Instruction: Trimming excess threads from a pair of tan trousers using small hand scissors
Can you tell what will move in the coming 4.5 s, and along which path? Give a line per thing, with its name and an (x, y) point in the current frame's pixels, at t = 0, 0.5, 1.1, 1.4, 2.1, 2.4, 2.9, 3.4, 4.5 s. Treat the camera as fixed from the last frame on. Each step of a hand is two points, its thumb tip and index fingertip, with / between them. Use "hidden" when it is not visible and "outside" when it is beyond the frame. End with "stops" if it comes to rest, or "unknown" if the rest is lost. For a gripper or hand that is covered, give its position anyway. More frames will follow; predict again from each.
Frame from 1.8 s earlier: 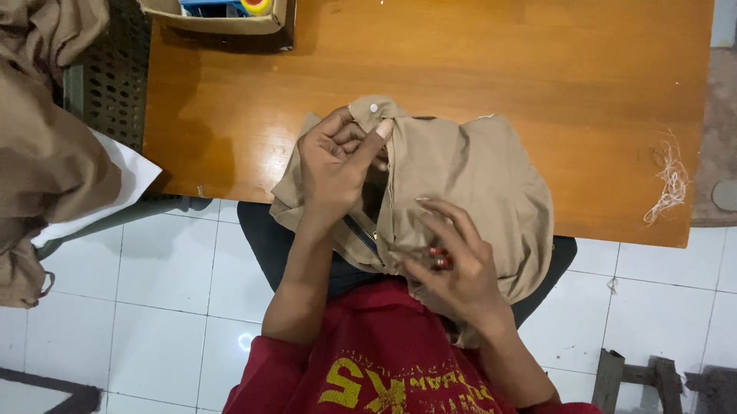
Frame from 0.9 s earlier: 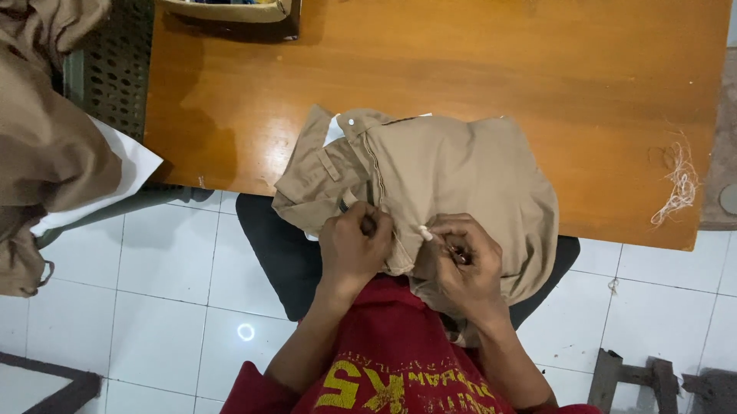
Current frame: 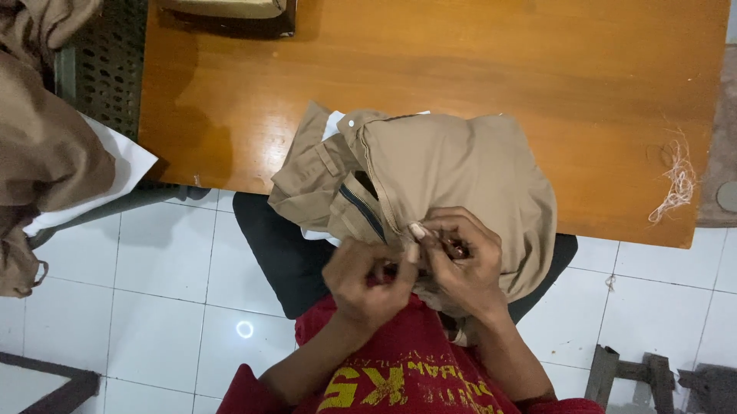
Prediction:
small red-handled thread scissors: (456, 247) (469, 225) (470, 216) (461, 241) (468, 231) (465, 227) (470, 241) (501, 233) (507, 223)
left hand: (411, 244)/(398, 258) (404, 232)/(402, 239) (399, 233)/(404, 245) (390, 228)/(394, 241) (402, 221)/(403, 240) (400, 221)/(404, 238) (370, 177)/(364, 169) (369, 157)/(343, 111) (394, 219)/(391, 193)
right hand: (420, 226)/(420, 227) (414, 229)/(422, 226) (422, 210)/(430, 210) (414, 243)/(420, 228) (428, 226)/(426, 230) (428, 224)/(427, 231) (435, 235)/(433, 245) (469, 226)/(465, 234) (476, 209)/(474, 216)

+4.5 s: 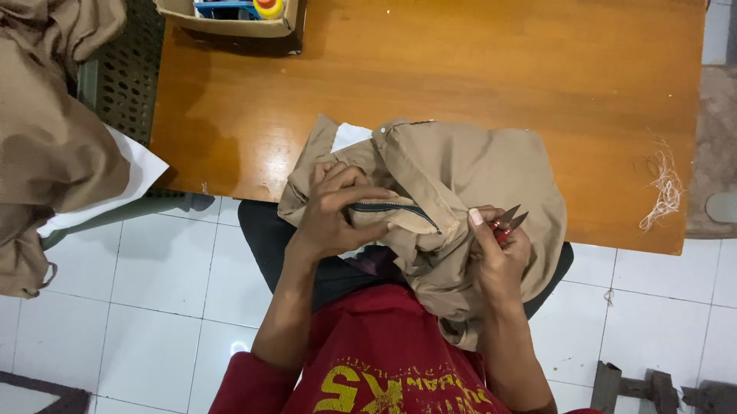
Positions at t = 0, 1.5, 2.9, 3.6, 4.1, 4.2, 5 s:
tan trousers: (440, 202) (443, 190) (449, 194) (442, 183) (440, 178) (437, 178) (436, 189)
small red-handled thread scissors: (503, 227) (478, 230) (428, 246) (442, 222) (450, 221) (446, 221) (408, 263)
left hand: (396, 220)/(393, 196) (380, 201)/(389, 203) (335, 186)/(330, 155) (333, 200)/(340, 206) (334, 215)/(331, 176) (343, 209)/(333, 168) (349, 213)/(321, 156)
right hand: (474, 214)/(472, 221) (440, 209)/(438, 223) (417, 227)/(404, 212) (412, 218)/(403, 216) (419, 206)/(414, 204) (419, 210)/(413, 206) (394, 229)/(388, 226)

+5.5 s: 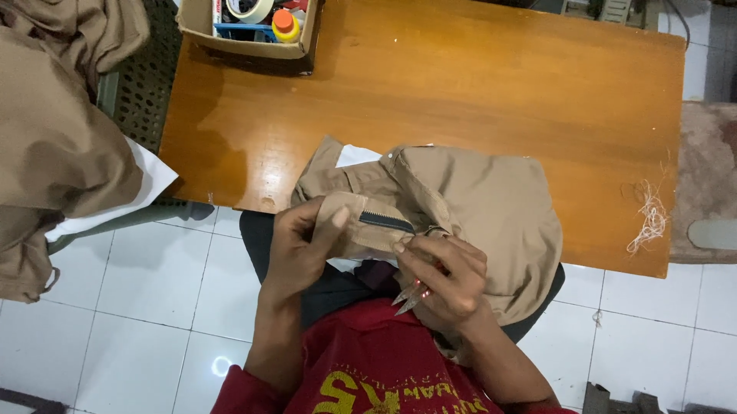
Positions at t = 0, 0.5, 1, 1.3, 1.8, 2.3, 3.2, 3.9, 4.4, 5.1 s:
small red-handled thread scissors: (415, 293) (446, 294) (476, 285) (479, 290) (483, 285) (479, 286) (477, 281) (488, 277) (471, 265) (467, 266)
left hand: (348, 215)/(354, 213) (376, 230)/(375, 247) (446, 267)/(444, 261) (450, 267)/(451, 272) (448, 255)/(451, 267) (448, 256)/(463, 261) (446, 253)/(461, 254) (435, 245)/(439, 255) (444, 249)/(442, 252) (442, 255)/(439, 253)
right hand: (404, 263)/(389, 252) (438, 283)/(435, 243) (479, 292)/(486, 268) (485, 299)/(486, 278) (490, 285)/(493, 274) (486, 293)/(490, 276) (484, 282)/(486, 273) (492, 281)/(497, 266) (469, 264)/(468, 250) (467, 262)/(468, 255)

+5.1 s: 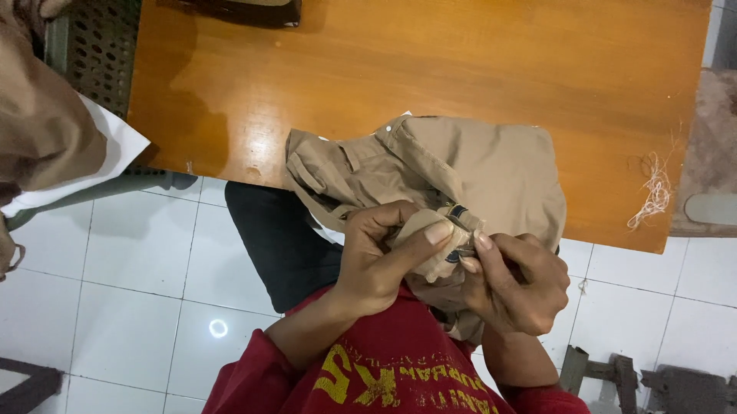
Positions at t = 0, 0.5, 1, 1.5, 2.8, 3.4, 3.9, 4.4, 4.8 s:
small red-handled thread scissors: (470, 250) (469, 248) (471, 251) (474, 251) (474, 241) (471, 246) (470, 247) (492, 243) (501, 251)
right hand: (470, 245)/(471, 238) (472, 245)/(471, 237) (474, 242)/(477, 239) (476, 238)/(478, 242) (474, 240)/(479, 226) (474, 238)/(475, 230) (478, 235)/(476, 234) (493, 241)/(490, 223) (459, 233)/(463, 233)

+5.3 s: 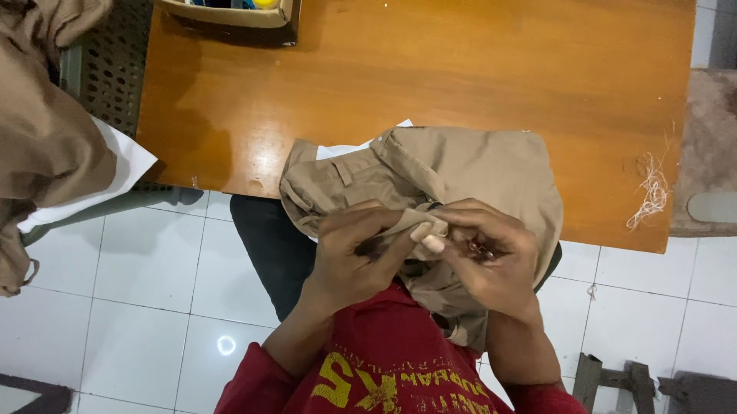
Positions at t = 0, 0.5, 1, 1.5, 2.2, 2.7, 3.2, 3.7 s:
tan trousers: (438, 195) (437, 210) (442, 209) (439, 202) (443, 207) (439, 206) (442, 209) (445, 209)
small red-handled thread scissors: (480, 246) (578, 203) (599, 197) (550, 187) (508, 219) (503, 233) (501, 240) (488, 238)
left hand: (420, 224)/(423, 222) (354, 189)/(338, 194) (362, 174)/(357, 179) (348, 124)/(354, 132) (424, 204)/(430, 178) (412, 224)/(426, 208) (417, 231)/(431, 228) (424, 240)/(428, 220)
right hand: (426, 240)/(430, 215) (532, 181)/(541, 182) (559, 174)/(559, 181) (513, 172)/(518, 167) (458, 203)/(471, 176) (456, 221)/(450, 209) (454, 230)/(452, 223) (446, 231)/(449, 221)

